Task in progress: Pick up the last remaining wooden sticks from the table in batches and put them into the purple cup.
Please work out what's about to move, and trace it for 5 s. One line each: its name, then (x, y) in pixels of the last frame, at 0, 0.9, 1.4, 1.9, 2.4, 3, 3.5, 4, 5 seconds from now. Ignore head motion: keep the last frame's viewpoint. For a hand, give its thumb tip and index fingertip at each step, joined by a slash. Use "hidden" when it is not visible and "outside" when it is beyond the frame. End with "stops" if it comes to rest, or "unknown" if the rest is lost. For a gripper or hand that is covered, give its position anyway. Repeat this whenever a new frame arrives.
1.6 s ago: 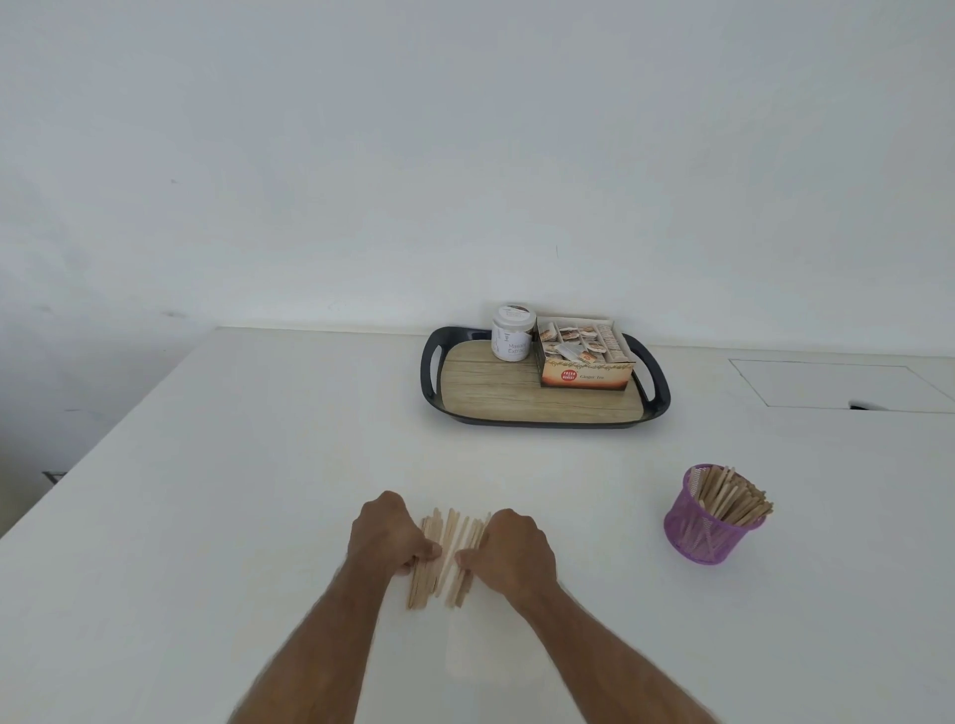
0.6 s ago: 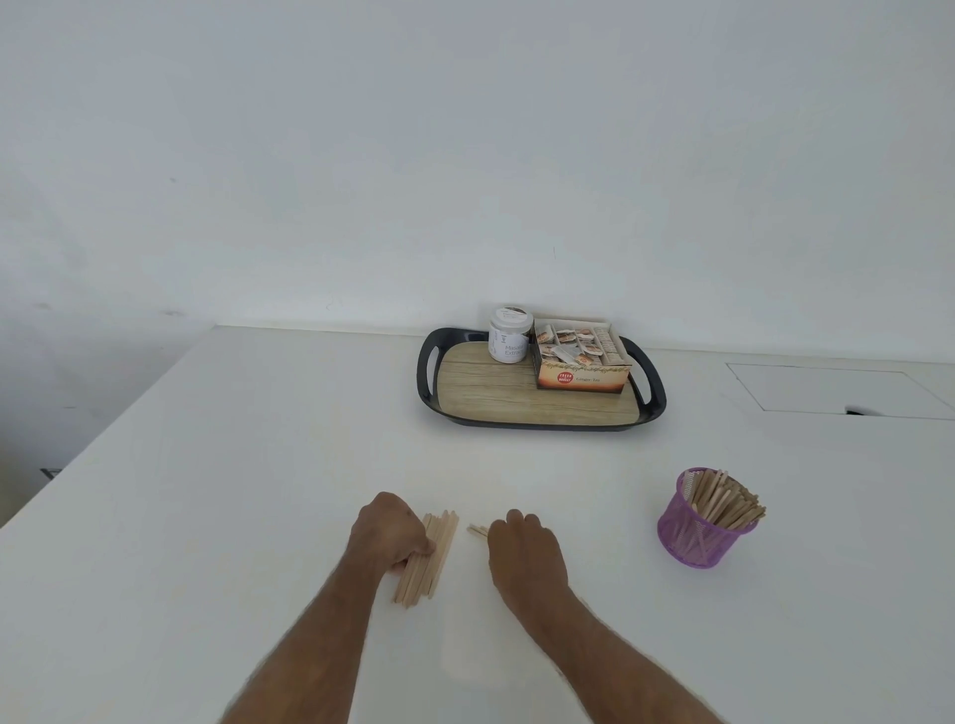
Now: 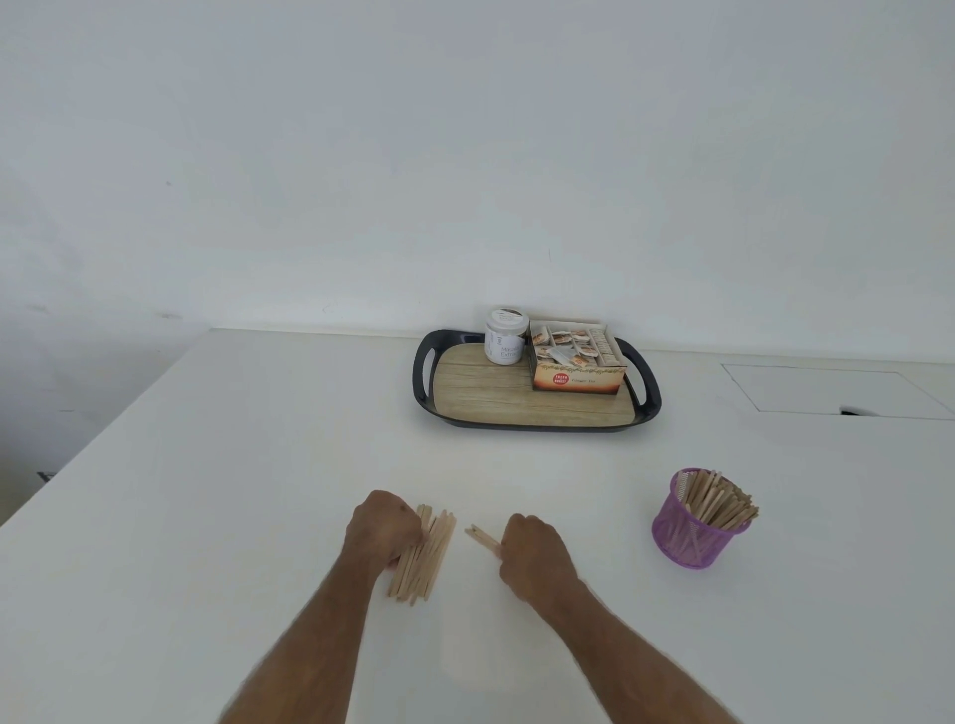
bunch of wooden sticks: (409, 552) (503, 471) (653, 432) (712, 492) hidden hidden hidden hidden hidden
bunch of wooden sticks: (492, 543) (565, 463) (730, 444) (747, 478) hidden hidden hidden hidden hidden
bunch of wooden sticks: hidden (532, 542) (532, 542) (532, 542) (532, 542) (532, 542) (515, 540) (512, 540) (528, 532)
left hand: (418, 537)/(412, 533) (511, 460)/(509, 445) (663, 429)/(668, 415) (714, 474)/(718, 456) (657, 446)/(652, 439) (474, 490)/(439, 496) (459, 562)/(412, 536) (442, 555)/(420, 538) (437, 552)/(425, 537)
right hand: (513, 548)/(510, 541) (577, 479)/(562, 467) (734, 446)/(727, 432) (745, 485)/(736, 482) (729, 487)/(725, 476) (538, 550)/(591, 538) (505, 555)/(516, 545) (518, 544)/(523, 546) (545, 537)/(538, 538)

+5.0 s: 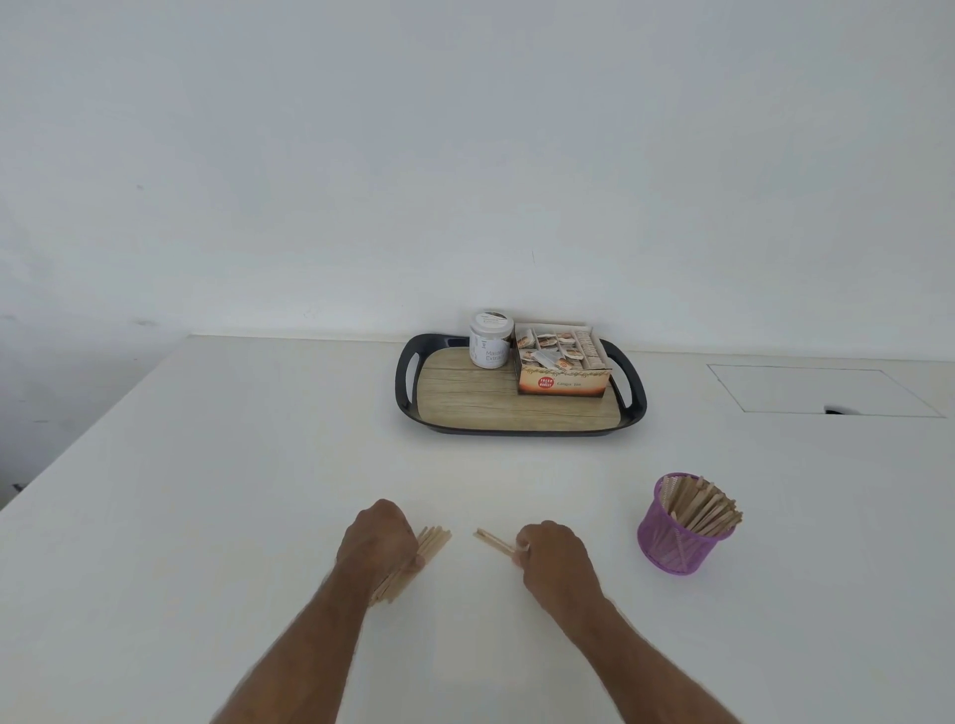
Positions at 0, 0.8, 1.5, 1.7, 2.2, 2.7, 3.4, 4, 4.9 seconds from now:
bunch of wooden sticks: (412, 564) (418, 525) (544, 467) (600, 458) (674, 450) hidden hidden hidden hidden
bunch of wooden sticks: (506, 546) (524, 533) (627, 458) (684, 439) (778, 454) hidden hidden hidden hidden
few thin wooden sticks: hidden (414, 565) (414, 565) (414, 565) (414, 565) (414, 565) (420, 561) (425, 558) (435, 574)
few thin wooden sticks: hidden (535, 552) (535, 552) (535, 552) (535, 552) (535, 552) (535, 552) (493, 548) (465, 574)
left hand: (419, 564)/(407, 549) (419, 541)/(417, 537) (550, 462)/(554, 447) (604, 454)/(610, 442) (675, 455)/(685, 449) (684, 465)/(697, 459) (558, 463)/(551, 454) (440, 557)/(413, 535) (434, 565)/(430, 562)
right hand: (529, 546)/(522, 547) (545, 540)/(541, 534) (624, 479)/(602, 469) (668, 462)/(643, 453) (735, 470)/(721, 459) (725, 490)/(715, 471) (585, 508)/(585, 497) (506, 560)/(512, 580) (450, 571)/(470, 559)

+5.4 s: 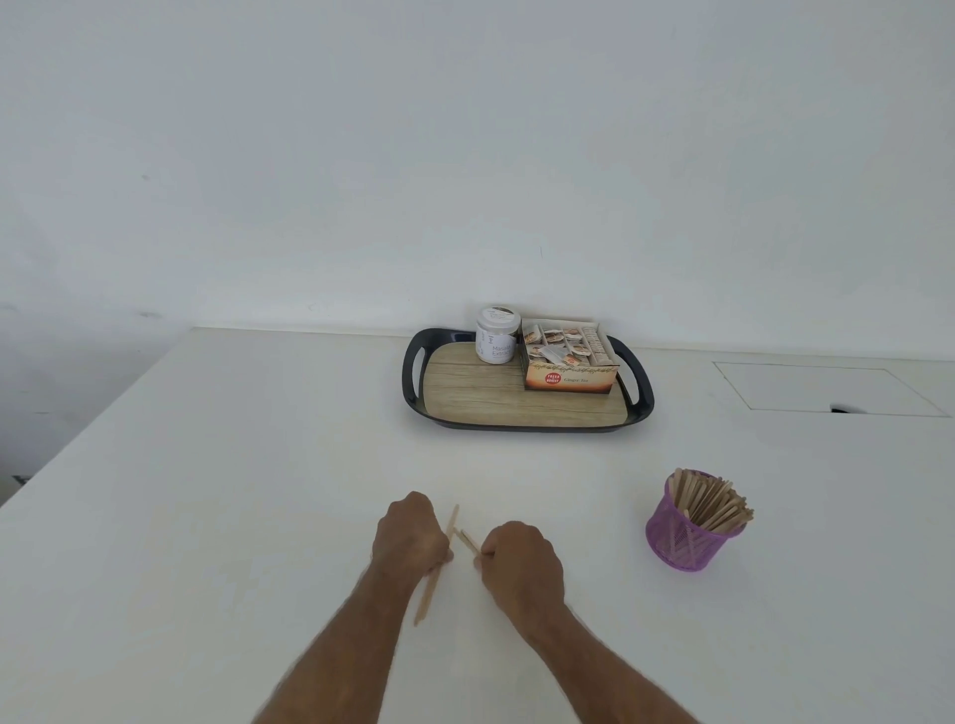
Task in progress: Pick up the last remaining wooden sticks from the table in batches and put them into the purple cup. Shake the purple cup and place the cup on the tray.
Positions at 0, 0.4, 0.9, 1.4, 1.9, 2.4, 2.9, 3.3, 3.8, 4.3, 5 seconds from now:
few thin wooden sticks: (437, 566) (437, 569) (463, 539) (462, 536) (456, 483) (450, 510) (458, 514) (497, 466) (646, 417) hidden hidden
few thin wooden sticks: (473, 546) (478, 542) (484, 545) (488, 550) (540, 523) (556, 510) (559, 511) (613, 493) (788, 455) hidden hidden
left hand: (454, 560)/(436, 551) (443, 557)/(433, 551) (448, 551)/(441, 544) (448, 551)/(440, 551) (440, 498)/(447, 496) (460, 553)/(437, 543) (448, 530)/(444, 532) (499, 470)/(515, 477) (652, 417)/(675, 421) (711, 441)/(727, 443) (521, 474)/(495, 444)
right hand: (482, 554)/(492, 566) (501, 546)/(497, 543) (503, 553)/(510, 555) (508, 559)/(507, 555) (544, 535)/(547, 538) (561, 523)/(542, 524) (561, 522)/(544, 522) (601, 490)/(585, 486) (757, 467)/(742, 448) (744, 484)/(733, 456) (672, 546)/(745, 502)

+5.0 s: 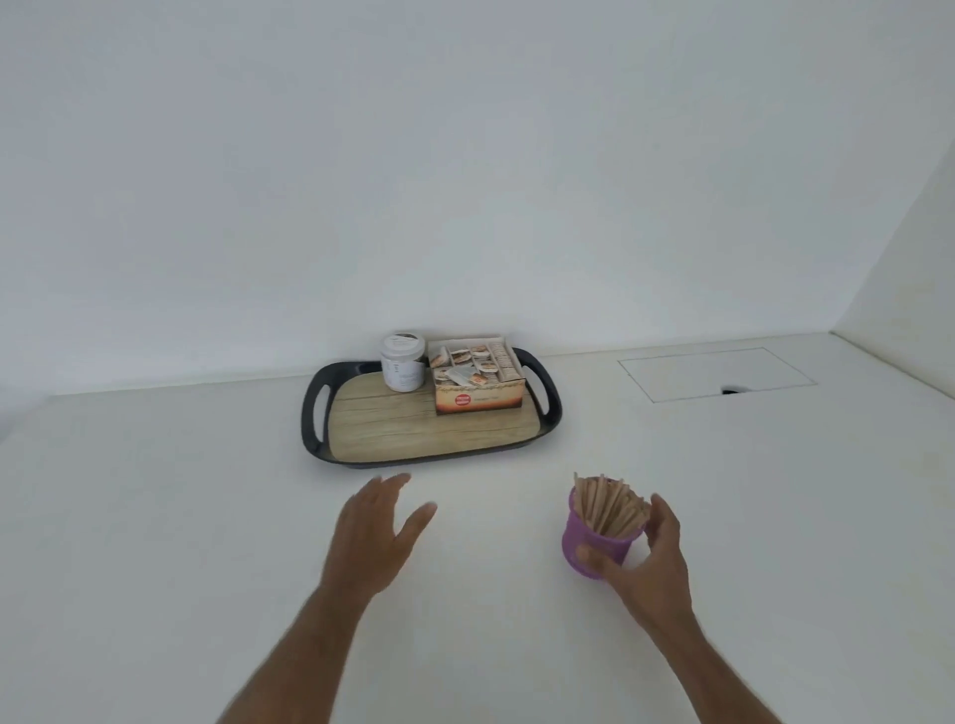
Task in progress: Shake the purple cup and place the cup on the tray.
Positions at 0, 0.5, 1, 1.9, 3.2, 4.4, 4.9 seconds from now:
purple mesh cup: (601, 531) (555, 539) (586, 520) (578, 503) (567, 522) (562, 499) (555, 499)
left hand: (422, 511)/(397, 481) (351, 586)/(310, 534) stops
right hand: (578, 558)/(643, 499) (536, 568)/(574, 527) (548, 543)/(597, 510) (541, 525)/(599, 488) (548, 577)/(587, 490) (532, 533)/(585, 475) (534, 538)/(571, 476)

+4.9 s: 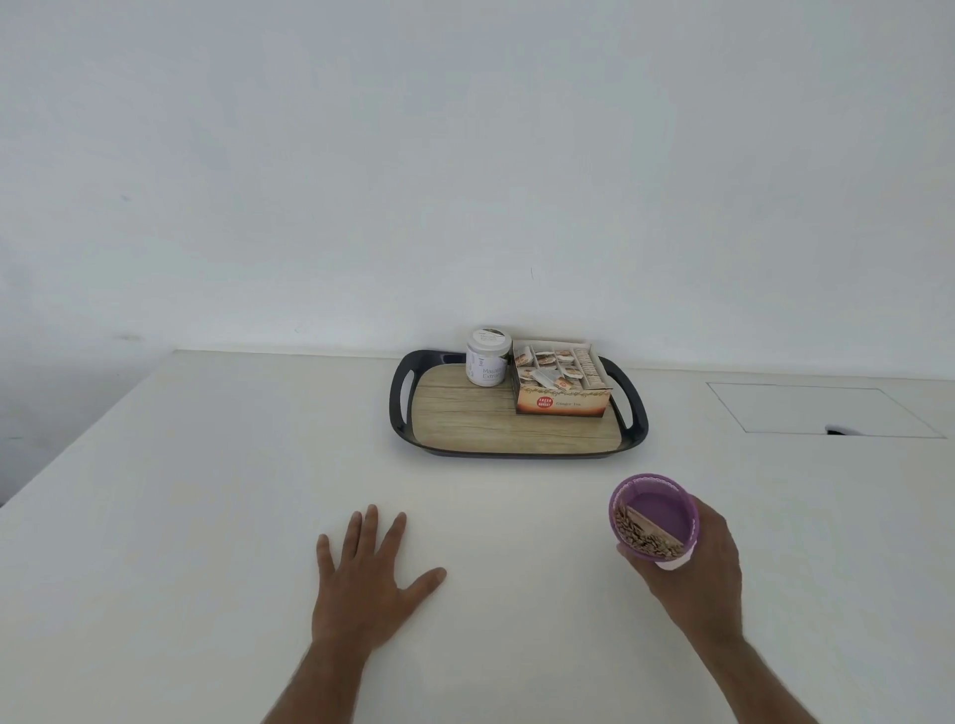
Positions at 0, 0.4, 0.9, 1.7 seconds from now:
purple mesh cup: (654, 519) (590, 509) (489, 412) (438, 357)
left hand: (437, 567)/(398, 511) (430, 556)/(392, 511) (399, 495)/(359, 456) (401, 434)/(366, 400)
right hand: (622, 555)/(670, 498) (560, 556)/(603, 485) (456, 445)/(492, 397) (412, 378)/(447, 352)

